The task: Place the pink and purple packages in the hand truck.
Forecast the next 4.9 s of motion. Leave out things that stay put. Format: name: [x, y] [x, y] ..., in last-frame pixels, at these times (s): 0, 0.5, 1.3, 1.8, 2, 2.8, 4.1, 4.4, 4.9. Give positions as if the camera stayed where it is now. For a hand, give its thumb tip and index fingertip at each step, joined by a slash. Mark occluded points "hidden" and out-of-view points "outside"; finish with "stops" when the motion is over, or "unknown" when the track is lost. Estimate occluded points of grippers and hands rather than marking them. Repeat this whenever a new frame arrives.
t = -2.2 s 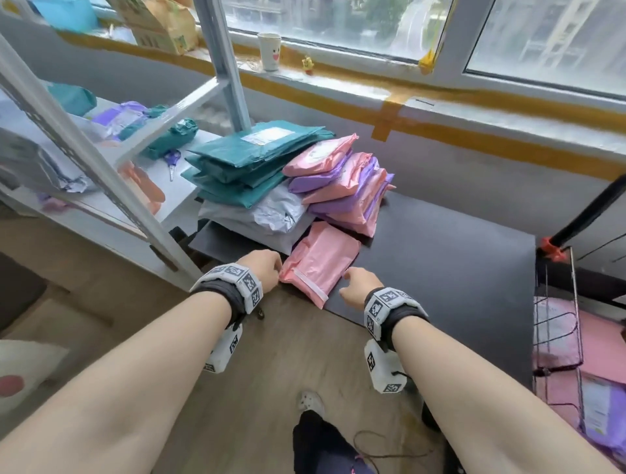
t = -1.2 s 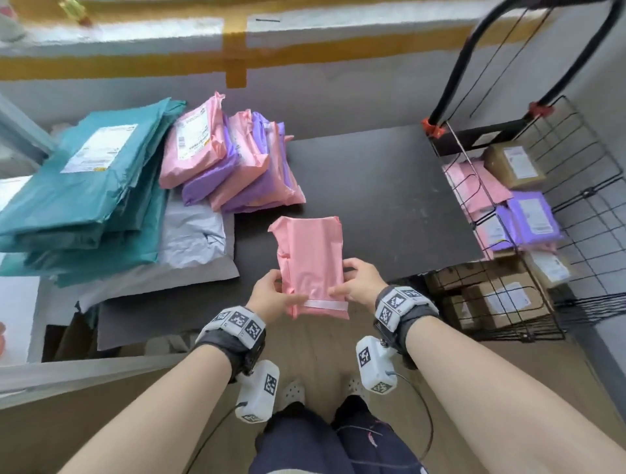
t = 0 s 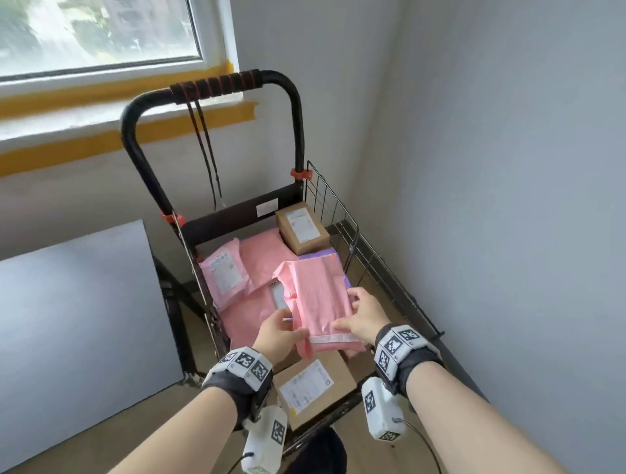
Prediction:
pink package with white strip: [318, 301] [323, 268] stops
left hand: [305, 330]/[300, 318] [315, 290]/[311, 283] [307, 293]/[301, 286] [291, 313]/[289, 304] [265, 348]/[265, 340] outside outside outside outside
right hand: [330, 326]/[343, 295] [330, 287]/[336, 262] [336, 281]/[335, 269] [336, 292]/[331, 291] [317, 318]/[320, 323] outside outside outside outside

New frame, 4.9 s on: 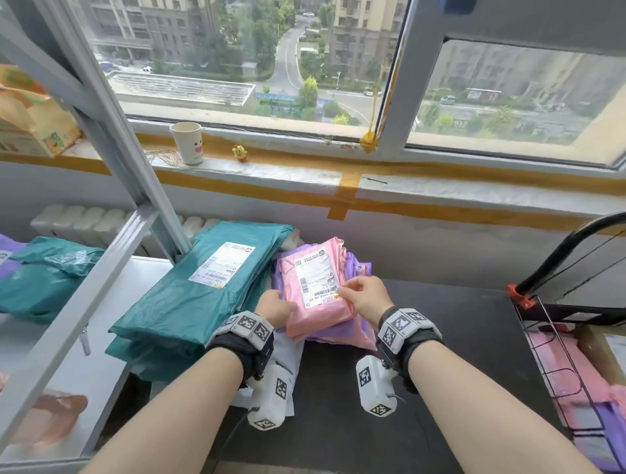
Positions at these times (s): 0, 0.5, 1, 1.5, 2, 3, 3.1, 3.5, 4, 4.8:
pink package with yellow-marked label: [315, 284] [360, 302] outside outside outside outside outside [625, 433] outside outside
left hand: [293, 310]/[291, 308] [339, 322]/[325, 300] outside/[557, 463] outside outside [599, 460]/[566, 434] [597, 462]/[568, 439] [589, 447]/[566, 429] [608, 454]/[582, 434] [601, 471]/[583, 442]
right hand: [339, 291]/[341, 289] [379, 335]/[393, 297] outside outside outside outside/[620, 431] outside/[621, 428] outside/[613, 417] outside outside/[609, 433]

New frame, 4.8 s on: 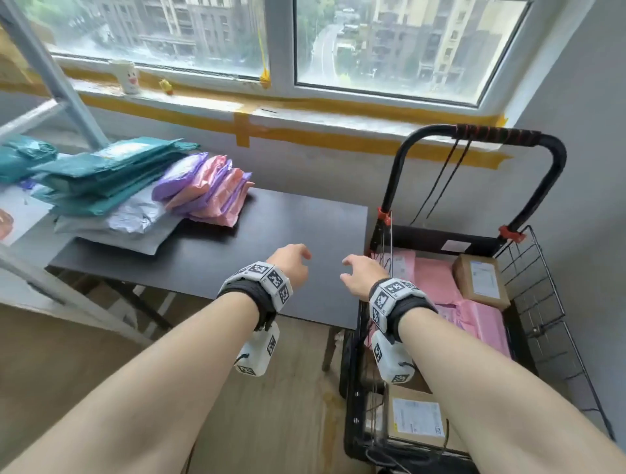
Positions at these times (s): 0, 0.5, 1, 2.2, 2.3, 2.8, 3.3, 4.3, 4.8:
purple package with yellow-marked label: [179, 175] [179, 175] [178, 168] [167, 170] [175, 177] [263, 219] [437, 282] [416, 329] [399, 320]
left hand: [302, 263]/[310, 255] [160, 220]/[171, 212] [152, 180]/[153, 176] [151, 176]/[161, 186] [156, 185]/[164, 191] [236, 230]/[242, 222] [419, 295]/[413, 278] [419, 340]/[397, 327] [405, 330]/[395, 305]
right hand: [344, 273]/[343, 261] [220, 220]/[224, 215] [187, 166]/[195, 162] [163, 168]/[168, 148] [169, 178]/[180, 157] [267, 234]/[291, 213] [464, 311]/[472, 284] [443, 342]/[434, 321] [426, 338]/[414, 319]

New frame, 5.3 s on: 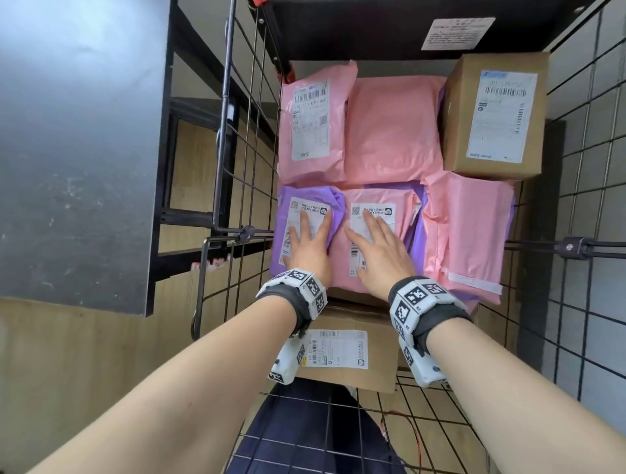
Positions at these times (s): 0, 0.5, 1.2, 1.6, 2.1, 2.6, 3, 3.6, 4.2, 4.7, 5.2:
pink package with barcode label: outside outside outside outside outside outside outside outside outside outside [80, 442]
left hand: [322, 253]/[330, 210] [315, 244]/[326, 199] [312, 257]/[308, 234] [160, 453]/[188, 382] outside outside outside outside outside outside outside/[11, 398]
right hand: [365, 264]/[346, 222] [367, 266]/[349, 221] [374, 276]/[379, 225] [289, 440]/[288, 359] outside outside outside outside outside outside outside/[212, 465]

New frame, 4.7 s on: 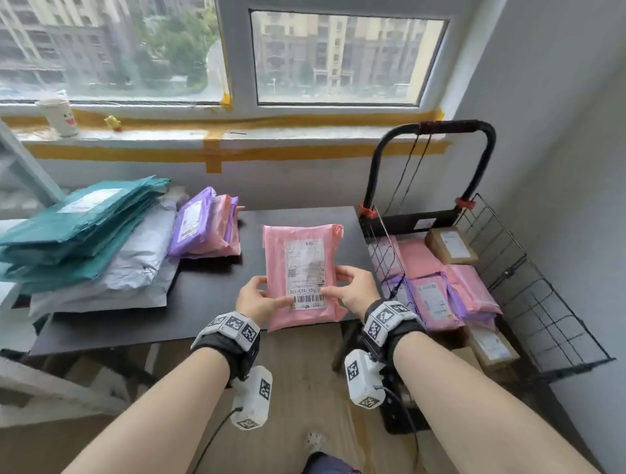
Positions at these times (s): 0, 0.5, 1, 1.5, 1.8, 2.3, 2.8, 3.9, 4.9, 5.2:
pink package with barcode label: [303, 275] [449, 273] [471, 260] [429, 252] [418, 253] stops
left hand: [294, 300]/[272, 281] [450, 289]/[429, 276] [475, 270]/[449, 259] [427, 262]/[413, 252] [417, 262]/[407, 253] [423, 267]/[410, 262] [445, 268]/[439, 269] [248, 275]/[242, 262] [170, 233]/[163, 225] [175, 234]/[169, 229]
right hand: [320, 294]/[333, 271] [469, 296]/[479, 268] [498, 276]/[497, 255] [445, 263]/[445, 246] [433, 264]/[433, 249] [434, 265]/[432, 253] [468, 274]/[459, 271] [308, 265]/[300, 263] [200, 221]/[210, 216] [207, 216]/[207, 212]

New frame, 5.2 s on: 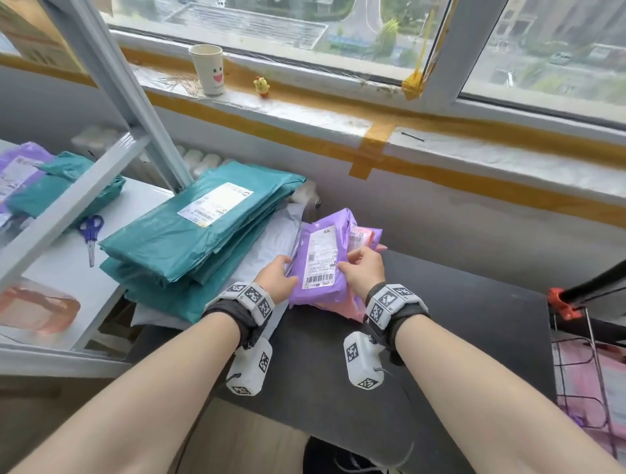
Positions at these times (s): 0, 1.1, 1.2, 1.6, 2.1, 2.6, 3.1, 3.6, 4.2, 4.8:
purple package with barcode label: [322, 259] outside outside outside outside outside outside outside stops
left hand: [295, 277]/[289, 260] outside/[415, 458] outside outside outside outside outside outside outside outside
right hand: [341, 264]/[343, 262] outside outside outside outside outside outside outside outside outside

